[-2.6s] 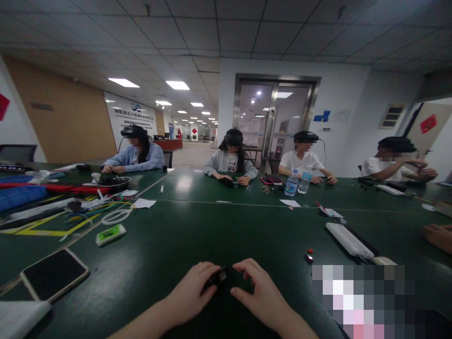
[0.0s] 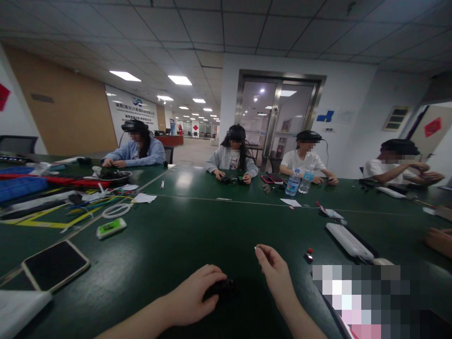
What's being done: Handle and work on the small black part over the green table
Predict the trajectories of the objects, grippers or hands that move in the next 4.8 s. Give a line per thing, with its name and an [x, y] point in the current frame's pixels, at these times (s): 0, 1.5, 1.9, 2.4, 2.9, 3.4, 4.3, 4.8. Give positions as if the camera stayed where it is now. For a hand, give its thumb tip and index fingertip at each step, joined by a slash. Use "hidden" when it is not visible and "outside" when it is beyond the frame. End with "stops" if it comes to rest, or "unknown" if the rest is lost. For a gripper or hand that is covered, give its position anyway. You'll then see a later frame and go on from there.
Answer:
black wireless mouse: [219, 288] [216, 288] [216, 288] [218, 290] [220, 284] [135, 235] [129, 235] [129, 234]
tiny USB receiver: [256, 248] [228, 280] [229, 285] hidden hidden hidden hidden hidden
left hand: [215, 300]/[231, 281] [217, 301]/[231, 284] [219, 300]/[232, 284] [218, 301]/[230, 284] [216, 303]/[234, 295] [138, 235]/[139, 229] [129, 235]/[124, 230] [128, 235]/[126, 230]
right hand: [258, 249]/[255, 247] [230, 287]/[226, 280] [229, 293]/[223, 286] [229, 299]/[223, 291] [243, 263]/[239, 268] [242, 268]/[238, 274] stops

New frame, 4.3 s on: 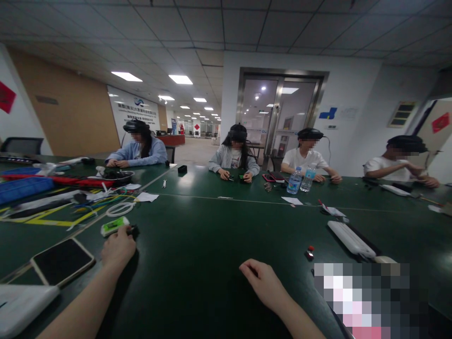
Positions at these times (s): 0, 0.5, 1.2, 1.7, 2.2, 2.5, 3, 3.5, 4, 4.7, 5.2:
black wireless mouse: [132, 233] [133, 232] [134, 232] [134, 232] [134, 233] [134, 232] [134, 232] [133, 233] [134, 232] [218, 278] [216, 275]
left hand: [133, 233]/[128, 228] [132, 233]/[129, 228] [132, 233]/[130, 228] [132, 233]/[130, 229] [132, 233]/[131, 228] [131, 233]/[131, 229] [132, 233]/[131, 229] [132, 233]/[129, 228] [137, 231]/[131, 230] [213, 289]/[223, 261] [210, 284]/[224, 266]
right hand: [242, 267]/[239, 273] [241, 267]/[238, 273] [242, 264]/[240, 276] [253, 255]/[256, 284] [255, 255]/[260, 283] [255, 254]/[259, 282] [257, 256]/[254, 242] [257, 256]/[254, 246] [256, 254]/[253, 247] [229, 291]/[223, 278] [229, 280]/[224, 280]

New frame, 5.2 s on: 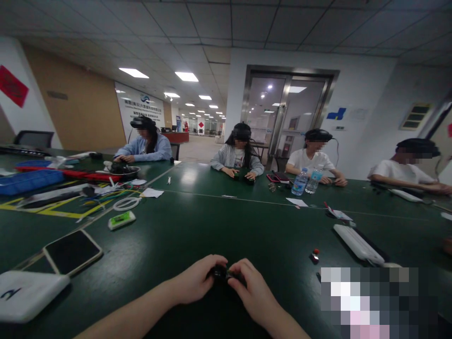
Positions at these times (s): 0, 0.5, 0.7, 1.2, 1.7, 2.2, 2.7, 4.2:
tiny USB receiver: hidden [244, 254] [272, 243] [265, 249] [265, 249] [264, 249] [267, 249] [275, 247]
left hand: [214, 282]/[228, 264] [221, 288]/[233, 275] [220, 288]/[231, 270] [219, 287]/[230, 266] [218, 286]/[230, 267] stops
right hand: [233, 279]/[229, 279] [247, 259]/[245, 256] [272, 245]/[274, 242] [265, 249]/[265, 247] [265, 250]/[265, 249] [264, 250]/[264, 248] [267, 250]/[268, 247] [273, 246]/[275, 247]

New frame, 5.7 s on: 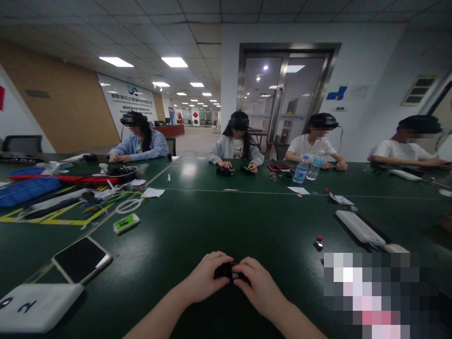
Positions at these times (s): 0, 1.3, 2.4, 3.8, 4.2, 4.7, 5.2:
black wireless mouse: [226, 271] [152, 231] [143, 235] [137, 236] [141, 236] [230, 277] [230, 276]
tiny USB receiver: [235, 274] hidden hidden hidden hidden hidden [275, 233]
left hand: [227, 282]/[235, 263] [148, 233]/[147, 226] [140, 235]/[143, 228] [140, 235]/[132, 233] [149, 235]/[139, 233] [231, 289]/[240, 272] [230, 289]/[239, 270]
right hand: [237, 281]/[230, 274] [255, 249]/[252, 250] [252, 256]/[247, 255] [253, 257]/[248, 256] [252, 256]/[248, 256] [244, 289]/[237, 276] [274, 234]/[273, 231]

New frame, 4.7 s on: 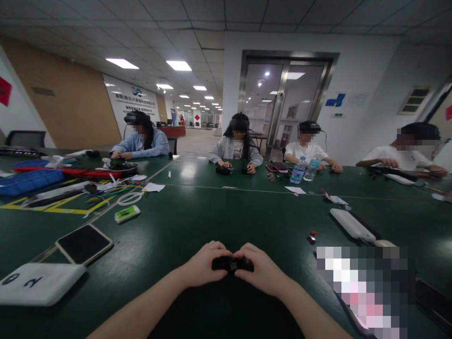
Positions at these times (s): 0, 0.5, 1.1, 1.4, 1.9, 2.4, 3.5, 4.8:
black wireless mouse: [225, 264] [225, 263] [224, 263] [225, 263] [225, 262] [225, 262] [222, 264] [145, 223]
tiny USB receiver: hidden [270, 225] [264, 229] [263, 230] [262, 231] [255, 232] [232, 265] hidden
left hand: [226, 275]/[234, 261] [225, 275]/[234, 258] [225, 274]/[233, 256] [225, 273]/[233, 255] [225, 272]/[233, 256] [225, 272]/[233, 254] [224, 274]/[232, 262] [143, 224]/[143, 219]
right hand: [238, 274]/[232, 263] [268, 226]/[267, 224] [263, 230]/[264, 228] [263, 230]/[263, 229] [262, 231]/[262, 230] [255, 235]/[255, 231] [234, 274]/[230, 267] [243, 257]/[238, 253]

